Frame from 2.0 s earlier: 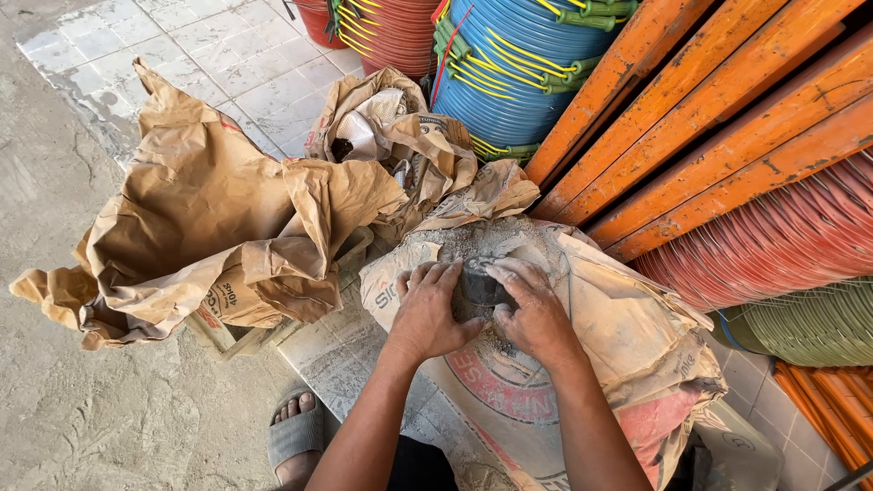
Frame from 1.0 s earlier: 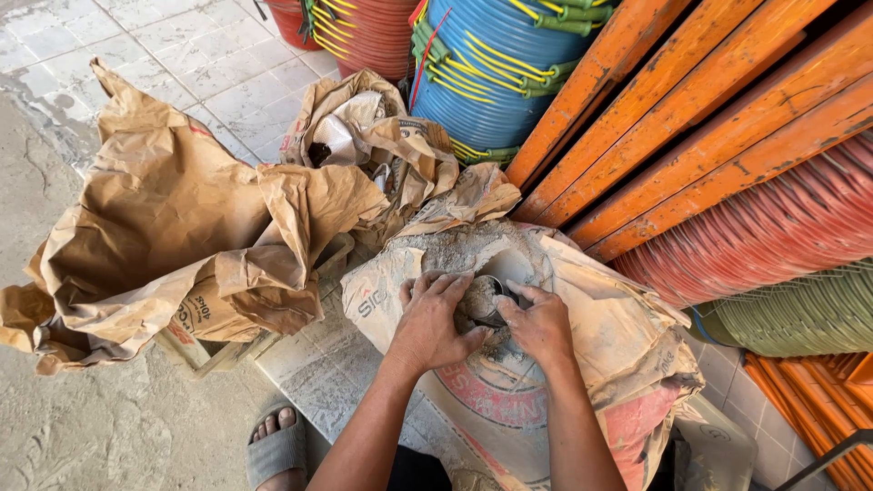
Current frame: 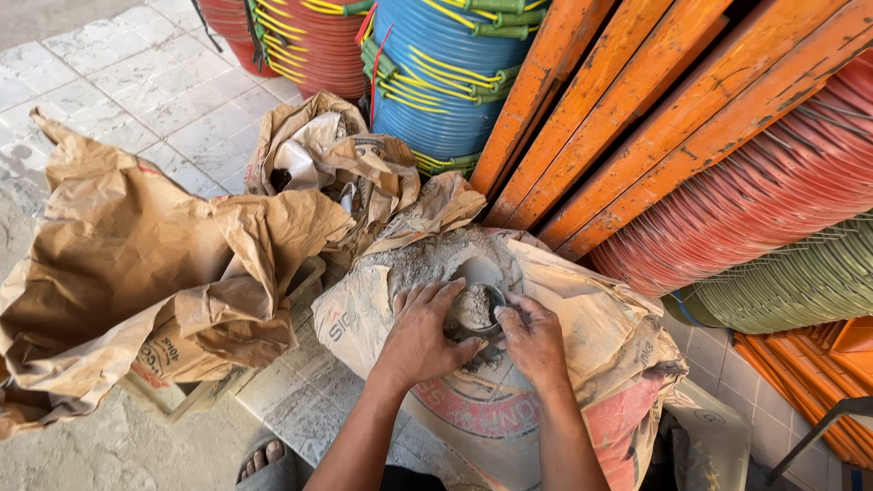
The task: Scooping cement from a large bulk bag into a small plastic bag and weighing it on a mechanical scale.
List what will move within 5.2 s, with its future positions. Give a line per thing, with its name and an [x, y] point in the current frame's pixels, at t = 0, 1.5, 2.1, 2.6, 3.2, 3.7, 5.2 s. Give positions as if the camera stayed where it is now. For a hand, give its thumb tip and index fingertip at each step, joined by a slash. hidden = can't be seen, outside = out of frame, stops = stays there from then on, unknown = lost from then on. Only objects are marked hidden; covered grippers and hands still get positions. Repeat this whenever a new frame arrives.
small black scoop cup: [477, 308] [466, 305] [474, 312] [594, 398] outside outside outside
left hand: [475, 347]/[461, 280] [468, 336]/[451, 278] [475, 345]/[462, 287] [592, 439]/[592, 371] outside outside outside
right hand: [498, 308]/[502, 297] [488, 305]/[491, 292] [495, 314]/[494, 300] [614, 406]/[602, 390] outside outside outside

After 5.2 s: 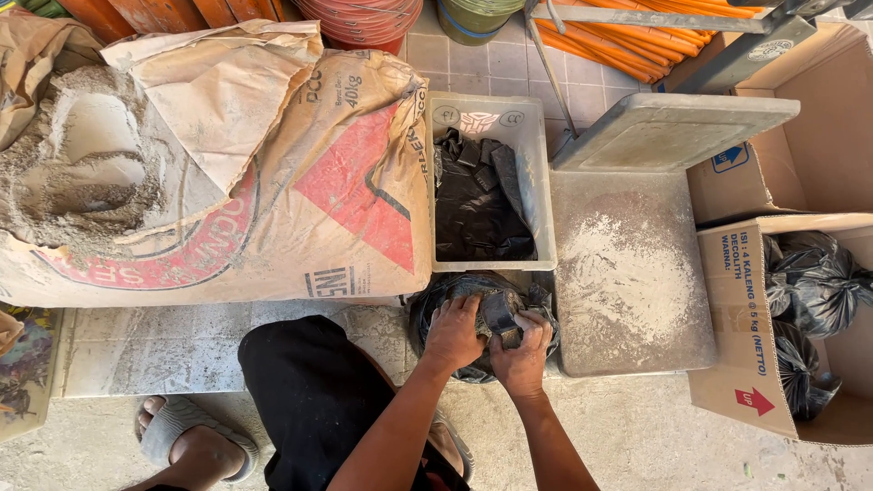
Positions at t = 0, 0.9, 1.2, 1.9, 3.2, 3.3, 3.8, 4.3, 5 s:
small black scoop cup: [501, 312] [311, 190] [195, 159] [101, 134] [150, 179] [148, 177] [144, 179] [119, 172] [101, 159]
left hand: [483, 332]/[479, 293] [314, 239]/[263, 165] [212, 216]/[143, 147] [111, 200]/[43, 148] [116, 216]/[92, 164] [110, 220]/[86, 167] [100, 215]/[72, 163] [98, 212]/[54, 157] [105, 195]/[51, 138]
right hand: [502, 336]/[515, 318] [315, 230]/[354, 189] [200, 197]/[224, 150] [120, 165]/[146, 109] [171, 201]/[180, 154] [168, 193]/[184, 155] [174, 163]/[193, 152] [154, 154]/[169, 146] [128, 153]/[130, 146]

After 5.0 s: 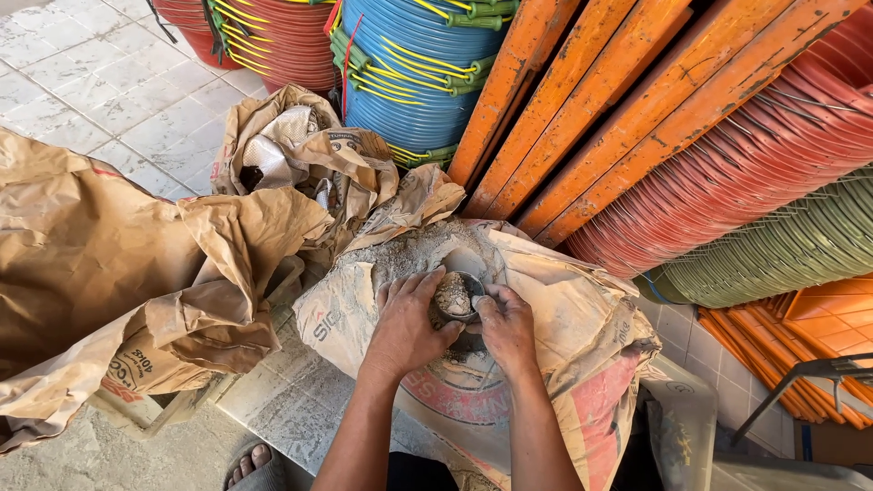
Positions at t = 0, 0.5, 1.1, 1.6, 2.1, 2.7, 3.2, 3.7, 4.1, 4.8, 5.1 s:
small black scoop cup: [458, 297] [464, 304] [469, 314] [580, 401] outside outside outside outside outside outside outside
left hand: [459, 330]/[443, 271] [466, 338]/[449, 276] [473, 348]/[458, 282] [573, 444]/[572, 364] outside/[656, 489] outside outside outside outside outside outside
right hand: [475, 302]/[470, 292] [484, 307]/[481, 296] [491, 318]/[487, 306] [598, 410]/[593, 391] outside outside outside outside outside outside outside

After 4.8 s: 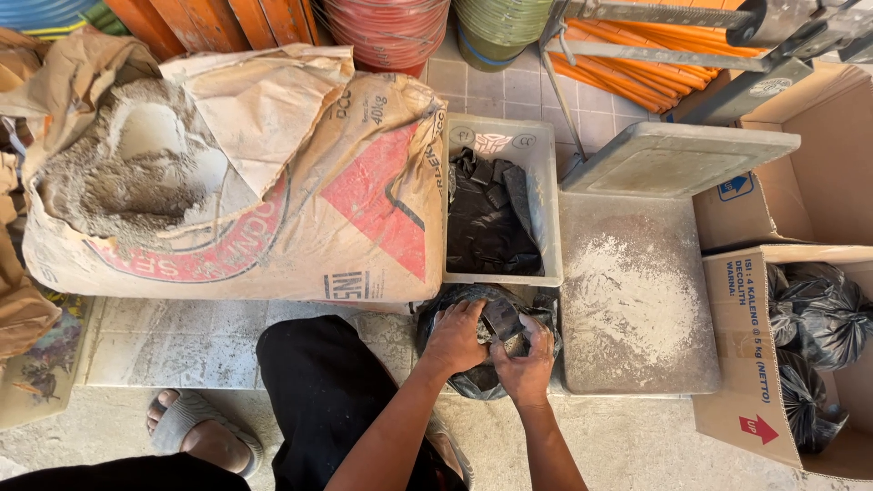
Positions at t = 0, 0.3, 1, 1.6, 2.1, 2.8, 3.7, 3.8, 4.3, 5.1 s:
small black scoop cup: [502, 318] [489, 293] [255, 192] [145, 162] [116, 149] [162, 173] [175, 152] [188, 149] [322, 159] [493, 291]
left hand: [492, 341]/[484, 297] [482, 320]/[469, 264] [267, 234]/[209, 169] [153, 201]/[86, 152] [152, 198]/[87, 157] [156, 201]/[101, 158] [181, 192]/[120, 140] [191, 190]/[134, 137] [319, 201]/[283, 142] [494, 313]/[479, 265]
right hand: [499, 340]/[522, 317] [483, 314]/[514, 293] [271, 202]/[296, 169] [165, 168]/[188, 136] [151, 167]/[118, 121] [190, 165]/[199, 152] [206, 137]/[209, 133] [223, 134]/[225, 132] [350, 153]/[349, 150] [510, 290]/[514, 283]

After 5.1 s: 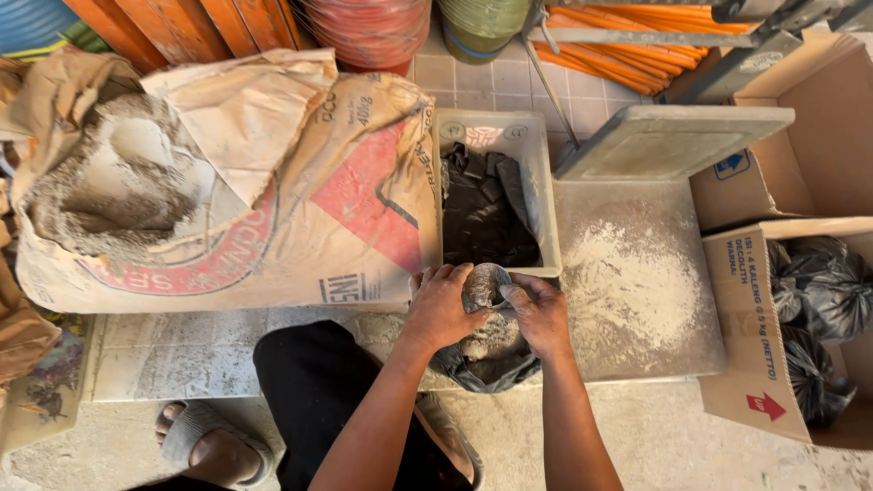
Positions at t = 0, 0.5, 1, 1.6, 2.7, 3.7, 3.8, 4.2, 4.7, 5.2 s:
small black scoop cup: [486, 288] [520, 313] [505, 311] [513, 319] [496, 294] [381, 220] [337, 207] [195, 183] [152, 193] [137, 188]
left hand: [487, 310]/[470, 263] [504, 341]/[491, 298] [494, 345]/[485, 296] [494, 346]/[488, 297] [482, 329]/[466, 276] [376, 265]/[335, 204] [334, 254]/[281, 194] [186, 234]/[119, 191] [140, 230]/[77, 192] [153, 211]/[104, 173]
right hand: [502, 286]/[506, 278] [514, 330]/[541, 305] [500, 332]/[514, 310] [512, 343]/[522, 323] [484, 318]/[517, 304] [390, 240]/[417, 212] [350, 221]/[373, 191] [215, 184]/[223, 159] [167, 197]/[183, 178] [173, 181]/[174, 163]

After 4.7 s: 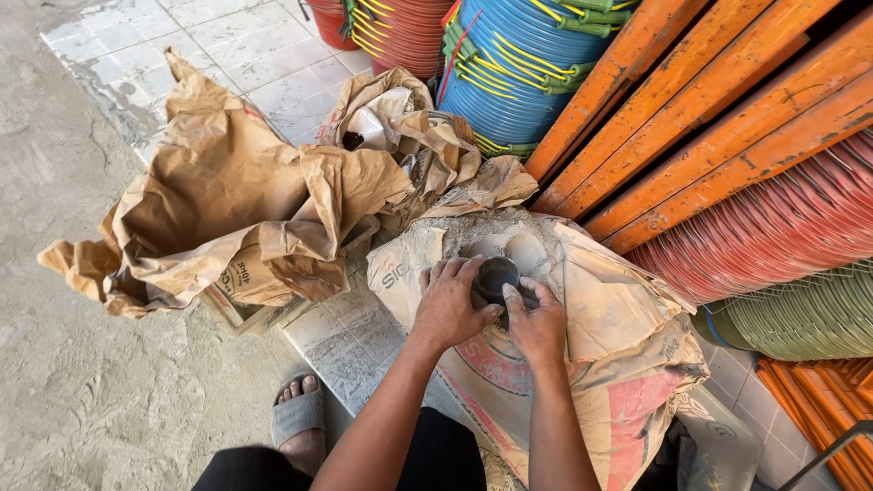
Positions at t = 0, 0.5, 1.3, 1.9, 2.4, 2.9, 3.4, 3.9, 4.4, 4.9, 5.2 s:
left hand: [496, 312]/[480, 257] [509, 306]/[498, 257] [600, 374]/[595, 358] outside outside outside outside outside outside outside outside
right hand: [503, 290]/[515, 283] [519, 288]/[528, 277] [615, 361]/[626, 354] outside outside outside outside outside outside outside outside

